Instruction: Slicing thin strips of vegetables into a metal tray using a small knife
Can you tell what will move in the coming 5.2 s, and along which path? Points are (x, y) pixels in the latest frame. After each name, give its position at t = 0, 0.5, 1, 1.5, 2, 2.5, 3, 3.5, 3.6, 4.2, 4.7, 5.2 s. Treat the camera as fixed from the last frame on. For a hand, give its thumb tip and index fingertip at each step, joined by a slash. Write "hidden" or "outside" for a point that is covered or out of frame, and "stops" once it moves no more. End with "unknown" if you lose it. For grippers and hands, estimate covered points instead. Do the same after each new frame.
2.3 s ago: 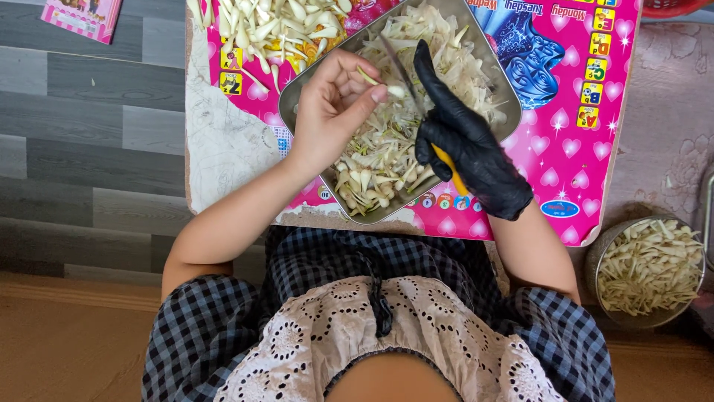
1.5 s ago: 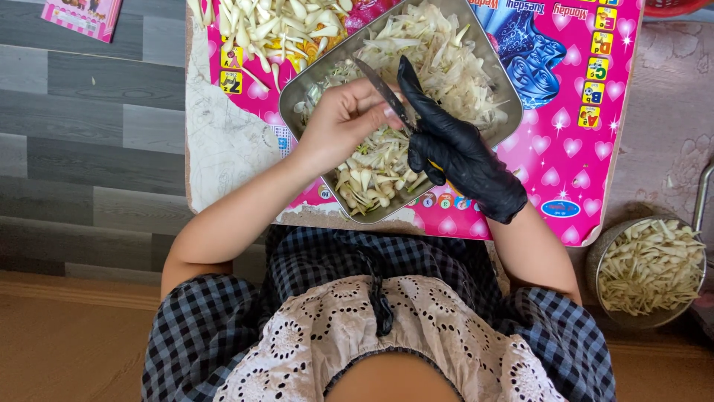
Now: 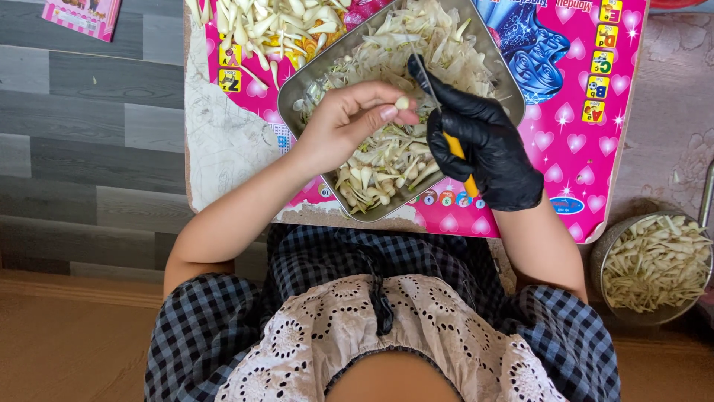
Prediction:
small knife with yellow handle: (443, 121) (408, 125) (414, 130) (385, 156) (415, 138) (419, 120) (462, 95) (434, 99) (434, 97) (432, 101) (434, 98) (439, 93)
small white scallion bulb: (403, 103) (397, 92) (373, 99) (351, 105) (385, 98) (391, 100) (401, 127) hidden hidden hidden hidden hidden
left hand: (395, 110)/(412, 105) (397, 115)/(395, 99) (385, 94)/(388, 96) (302, 35)/(349, 30) (371, 85)/(386, 89) (395, 108)/(398, 114) (399, 119)/(412, 124) unknown
right hand: (439, 120)/(425, 80) (407, 134)/(409, 68) (413, 136)/(402, 68) (389, 168)/(380, 98) (415, 140)/(397, 86) (426, 134)/(407, 77) (453, 90)/(461, 29) (435, 109)/(435, 46) (435, 108)/(435, 46) (432, 111)/(425, 53) (433, 108)/(422, 65) (438, 106)/(427, 67)

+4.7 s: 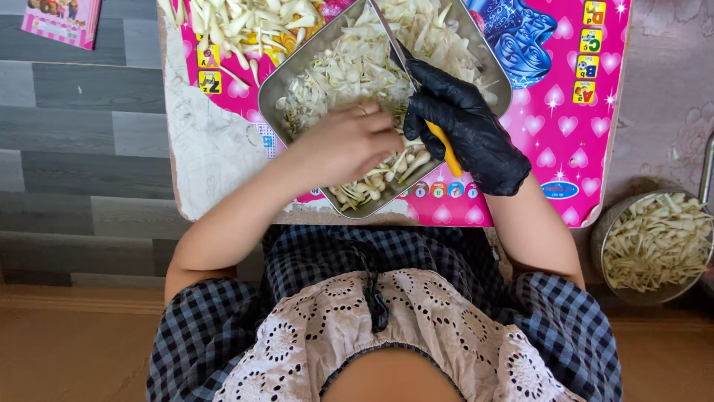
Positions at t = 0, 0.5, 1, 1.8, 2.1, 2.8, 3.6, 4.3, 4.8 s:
small knife with yellow handle: (415, 89) (421, 85) (454, 81) (397, 117) (399, 120) (396, 121) (400, 110) (396, 114) (396, 116)
small white scallion bulb: hidden hidden (394, 106) (381, 80) (377, 79) (380, 88) (383, 99) (364, 77) (365, 94)
left hand: (391, 156)/(398, 150) (409, 146)/(413, 139) (383, 124)/(396, 103) (378, 97)/(377, 67) (372, 92)/(373, 63) (371, 90)/(372, 73) (381, 99)/(381, 96) (363, 86)/(356, 75) (373, 97)/(380, 88)
right hand: (415, 100)/(401, 56) (419, 98)/(407, 58) (442, 81)/(430, 37) (393, 133)/(384, 67) (384, 132)/(378, 70) (386, 127)/(382, 71) (396, 119)/(388, 77) (398, 131)/(385, 61) (399, 134)/(383, 84)

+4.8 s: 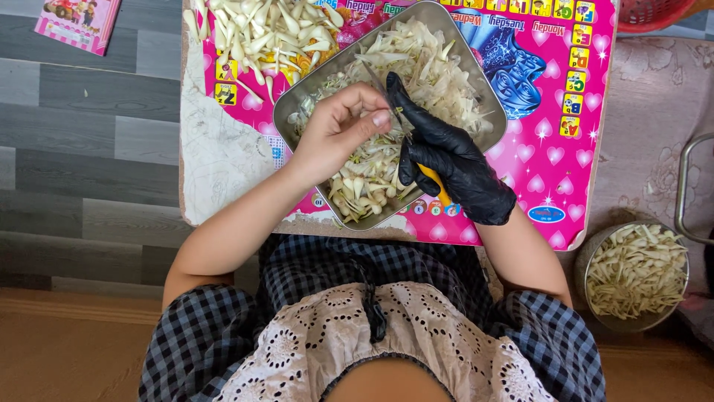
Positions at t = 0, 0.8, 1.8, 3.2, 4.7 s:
small knife with yellow handle: (406, 134) (432, 129) (427, 142) (396, 145) (386, 140)
small white scallion bulb: (377, 113) (382, 99) (386, 85) (353, 64) (327, 58)
left hand: (384, 116)/(391, 109) (380, 104)/(391, 99) (389, 91)/(383, 80) (355, 72)/(349, 67) (328, 65)/(320, 64)
right hand: (408, 150)/(396, 104) (423, 128)/(416, 76) (418, 136)/(406, 94) (394, 142)/(383, 83) (386, 149)/(371, 94)

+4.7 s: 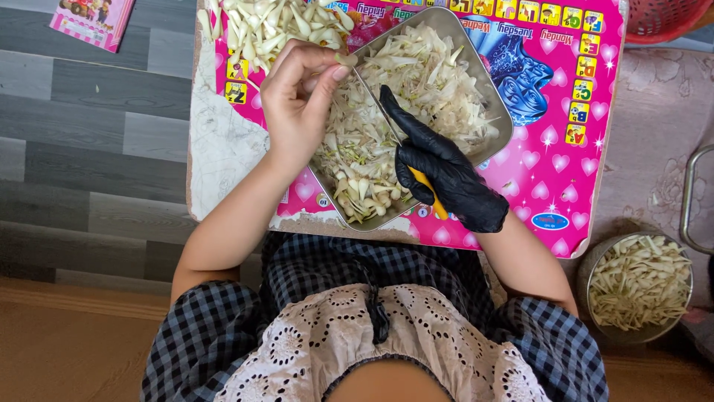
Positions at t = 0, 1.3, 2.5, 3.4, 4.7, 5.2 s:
small knife with yellow handle: (399, 143) (402, 146) (403, 143) (416, 145) (404, 139) (419, 150)
small white scallion bulb: (344, 60) (349, 72) (383, 104) (383, 111) (387, 102) (395, 113)
left hand: (345, 67)/(337, 66) (346, 78)/(340, 77) (377, 112)/(372, 103) (379, 115)/(380, 108) (382, 112)/(373, 106) (394, 128)/(391, 103)
right hand: (400, 152)/(385, 97) (405, 157)/(386, 100) (402, 158)/(401, 94) (416, 152)/(397, 98) (403, 148)/(412, 84) (415, 147)/(406, 95)

